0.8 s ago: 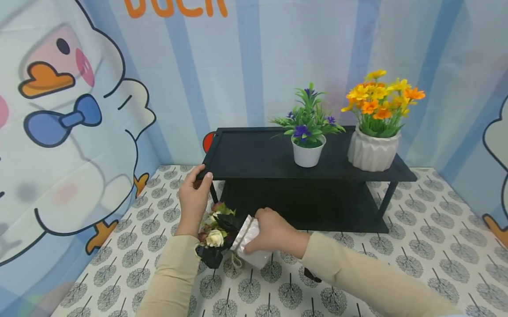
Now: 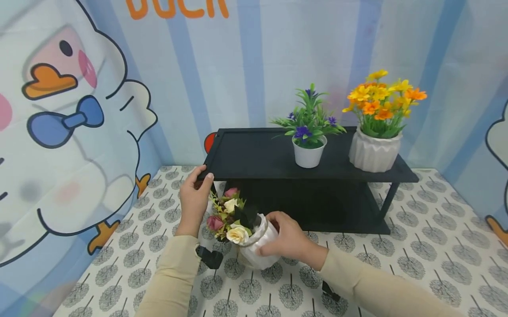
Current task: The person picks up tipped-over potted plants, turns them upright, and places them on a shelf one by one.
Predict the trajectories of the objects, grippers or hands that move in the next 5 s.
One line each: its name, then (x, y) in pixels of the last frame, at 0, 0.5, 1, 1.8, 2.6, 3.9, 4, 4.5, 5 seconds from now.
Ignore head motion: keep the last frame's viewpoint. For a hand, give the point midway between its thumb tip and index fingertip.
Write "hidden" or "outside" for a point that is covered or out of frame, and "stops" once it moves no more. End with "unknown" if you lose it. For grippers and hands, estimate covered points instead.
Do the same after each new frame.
white ribbed pot of pink and cream roses: (251, 236) (249, 239) (250, 242) (258, 246) (259, 247) (257, 224) (258, 218) (252, 184) (246, 155)
right hand: (261, 230) (257, 234) (258, 237) (266, 244) (266, 245) (267, 218) (267, 212) (263, 184) (257, 161)

